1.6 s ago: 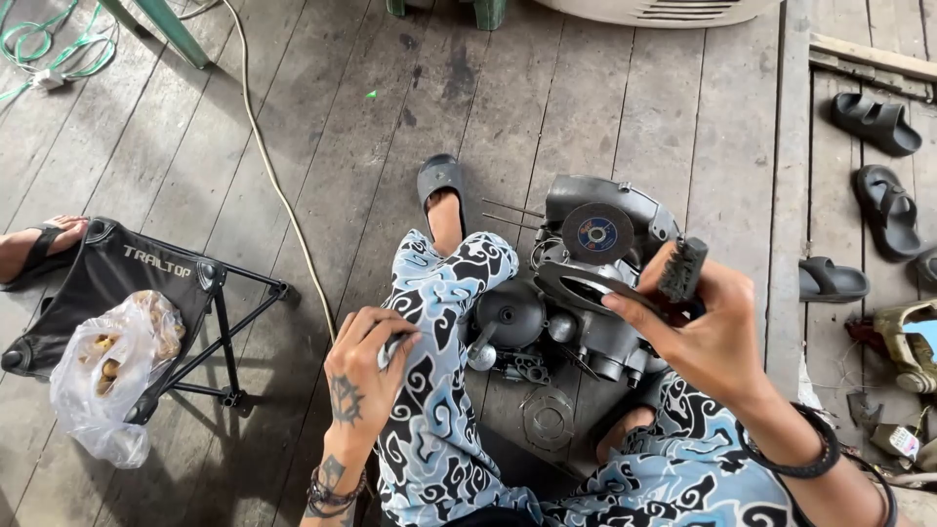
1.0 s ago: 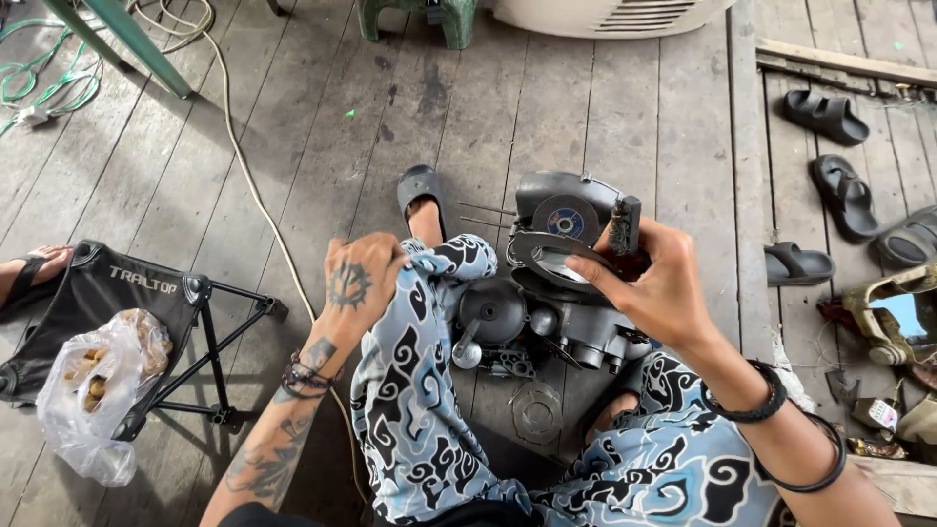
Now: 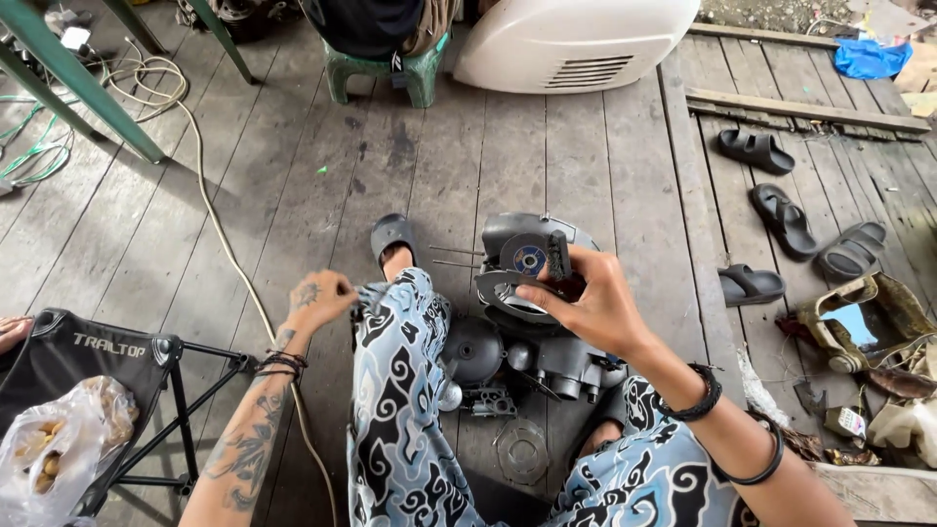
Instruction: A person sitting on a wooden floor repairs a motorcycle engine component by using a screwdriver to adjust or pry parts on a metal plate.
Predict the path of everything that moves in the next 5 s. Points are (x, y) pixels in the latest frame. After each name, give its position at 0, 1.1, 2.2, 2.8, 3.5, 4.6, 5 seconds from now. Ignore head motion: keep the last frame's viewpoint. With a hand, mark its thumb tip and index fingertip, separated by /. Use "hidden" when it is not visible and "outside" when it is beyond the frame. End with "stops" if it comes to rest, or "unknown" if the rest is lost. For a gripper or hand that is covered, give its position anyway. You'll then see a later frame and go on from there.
ring-shaped metal clutch plate: (515, 291) (512, 294) (510, 300) (515, 305) (490, 292) (512, 303) (512, 300)
small black-handled brush: (558, 259) (552, 257) (549, 288) (551, 283) (531, 270) (537, 294) (532, 293)
left hand: (354, 296)/(348, 299) (480, 259)/(546, 259) (499, 276)/(558, 251) (505, 285)/(565, 267) (480, 274)/(537, 256) (500, 289)/(555, 254) (497, 283)/(552, 249)
right hand: (524, 292)/(547, 289) (559, 261)/(544, 232) (555, 305)/(559, 278) (553, 298)/(558, 272) (536, 287)/(543, 267) (539, 325)/(532, 294) (533, 326)/(525, 296)

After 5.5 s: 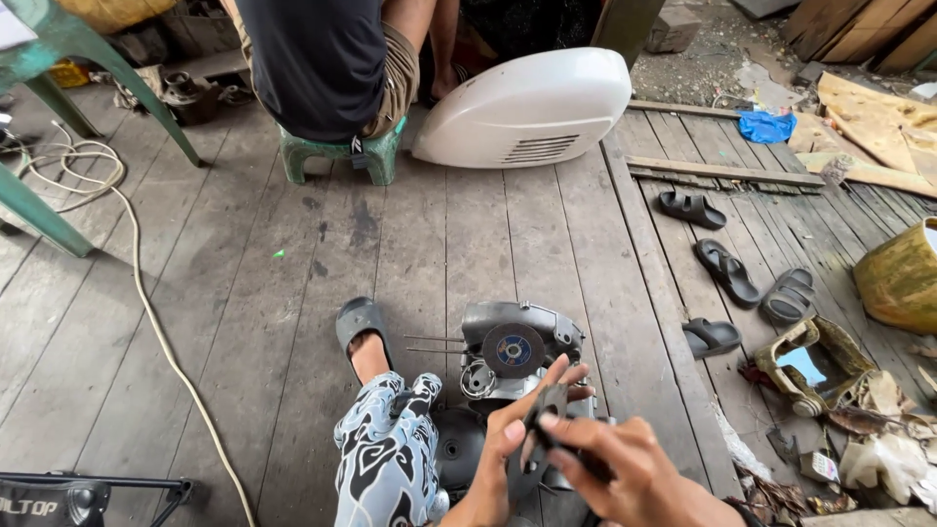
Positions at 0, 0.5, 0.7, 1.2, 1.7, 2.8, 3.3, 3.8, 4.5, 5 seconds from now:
small black-handled brush: (555, 425) (568, 399) (557, 418) (560, 447) (569, 420) (566, 435) (549, 468) (566, 431) (553, 462) (581, 415)
right hand: (556, 454)/(551, 424) (577, 421)/(575, 392) (571, 445)/(567, 413) (564, 464)/(559, 436) (574, 442)/(577, 413) (568, 453)/(564, 426) (564, 496)/(541, 475) (569, 454)/(565, 427) (563, 490)/(539, 465) (584, 435)/(587, 404)

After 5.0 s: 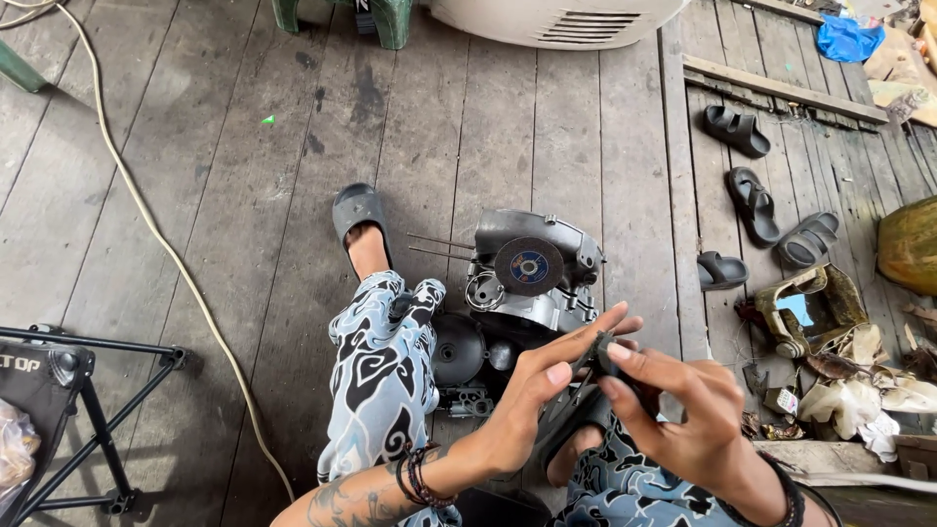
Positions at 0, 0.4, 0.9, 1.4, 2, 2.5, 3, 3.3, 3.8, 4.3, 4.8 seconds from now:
small black-handled brush: (611, 362) (592, 376) (605, 363) (614, 361) (601, 364) (612, 360) (618, 360) (616, 358) (607, 363) (598, 372) (616, 358)
right hand: (608, 382)/(623, 352) (591, 395)/(598, 364) (607, 389)/(624, 356) (613, 385)/(636, 356) (602, 390)/(618, 350) (615, 387)/(638, 354) (619, 384)/(643, 353) (620, 382)/(640, 343) (611, 387)/(630, 357) (601, 395)/(610, 360) (620, 377)/(638, 346)

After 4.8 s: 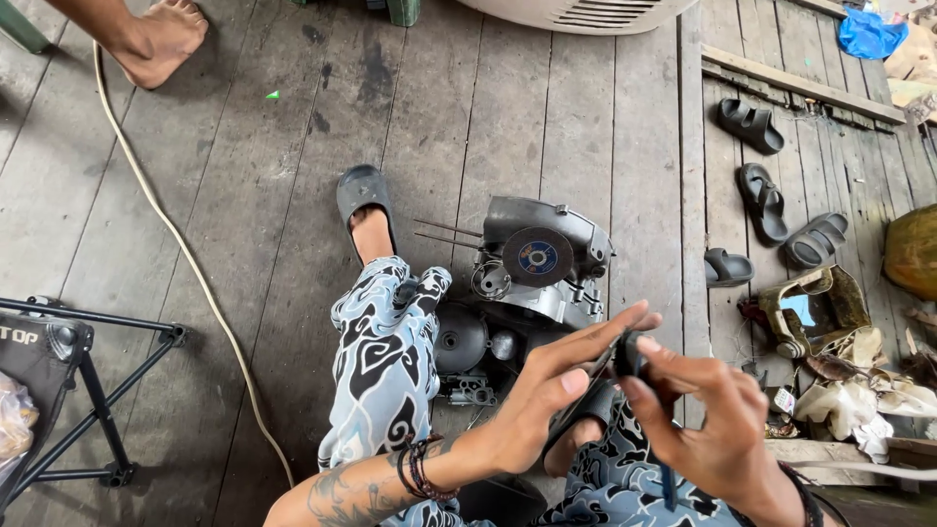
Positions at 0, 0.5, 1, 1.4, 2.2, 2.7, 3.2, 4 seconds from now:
ring-shaped metal clutch plate: (591, 381) (587, 372) (597, 370) (592, 364) (600, 357) (589, 355) (604, 353) (606, 358)
small black-handled brush: (631, 359) (611, 374) (640, 363) (622, 379) (632, 383) (640, 392) (644, 360) (637, 382)
right hand: (634, 378)/(655, 348) (617, 396)/(627, 365) (646, 383)/(668, 361) (630, 400)/(643, 374) (639, 408)/(655, 377) (648, 397)/(668, 374) (650, 376)/(669, 364) (640, 396)/(655, 383)

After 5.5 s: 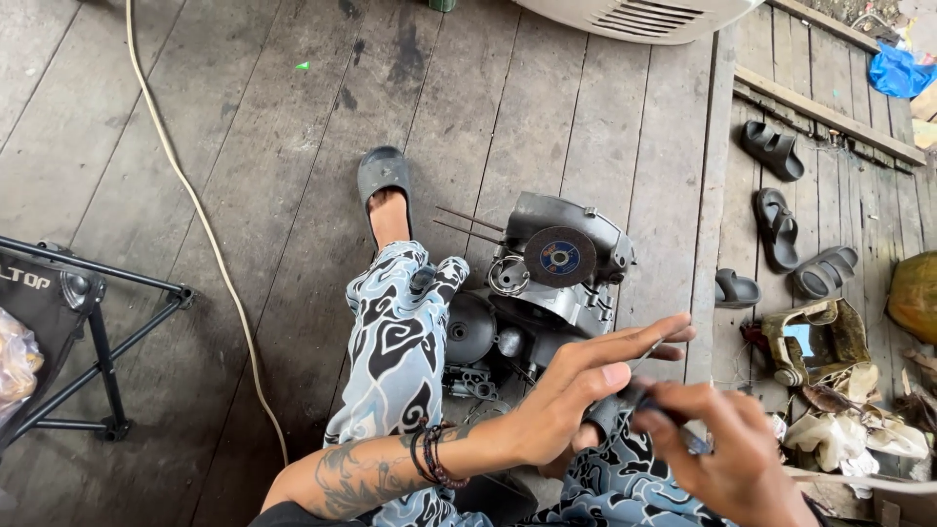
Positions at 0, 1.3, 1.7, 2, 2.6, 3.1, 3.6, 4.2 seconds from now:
ring-shaped metal clutch plate: (632, 369) (612, 381) (561, 339) (563, 341) (573, 345) (566, 340) (583, 353) (625, 375)
small black-handled brush: (638, 398) (672, 352) (620, 382) (617, 385) (600, 395) (590, 404) (563, 409) (586, 412)
left hand: (621, 382)/(685, 319) (608, 407)/(688, 309) (527, 330)/(612, 250) (529, 341)/(615, 254) (540, 339)/(627, 262) (527, 332)/(612, 253) (530, 314)/(636, 277) (625, 342)/(696, 317)
right hand: (641, 421)/(658, 408) (677, 382)/(708, 343) (636, 412)/(634, 381) (641, 416)/(623, 386) (630, 422)/(610, 396) (629, 434)/(605, 404) (603, 433)/(581, 406) (609, 431)/(622, 419)

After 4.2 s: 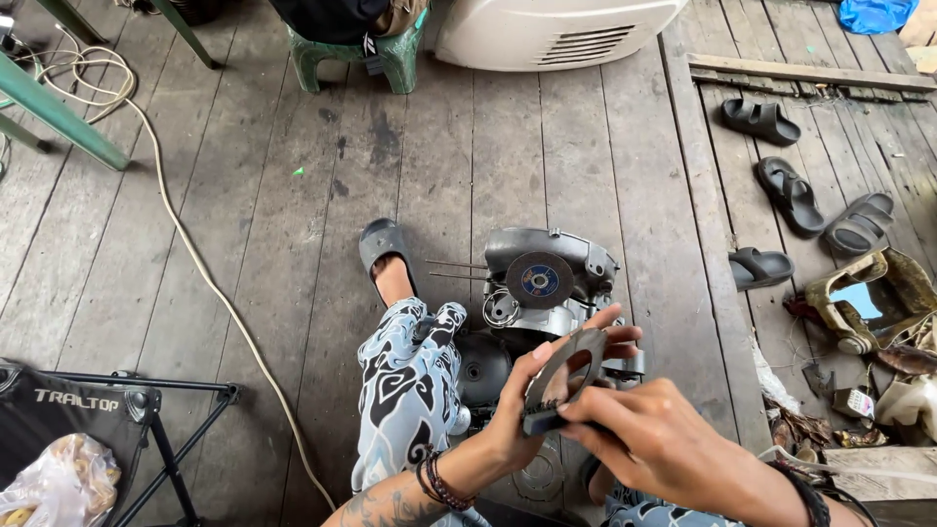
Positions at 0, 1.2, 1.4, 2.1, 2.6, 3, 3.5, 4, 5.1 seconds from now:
ring-shaped metal clutch plate: (565, 378) (567, 388) (560, 389) (565, 370) (573, 371) (567, 371) (588, 388) (596, 391) (598, 392)
small black-handled brush: (548, 420) (564, 392) (589, 365) (621, 362) (657, 338) (645, 345) (625, 339) (608, 355) (581, 430)
left hand: (545, 348)/(624, 310) (553, 359)/(630, 325) (554, 361)/(615, 320) (540, 332)/(539, 298) (526, 354)/(613, 307) (511, 352)/(601, 325) (560, 439)/(611, 308) (586, 458)/(617, 327) (567, 495)/(623, 332)
right hand: (574, 433)/(578, 418) (591, 404)/(600, 388) (604, 384)/(613, 365) (589, 397)/(593, 372) (623, 356)/(621, 336) (645, 362)/(628, 301) (626, 367)/(648, 327) (623, 391)/(617, 359) (619, 460)/(598, 441)

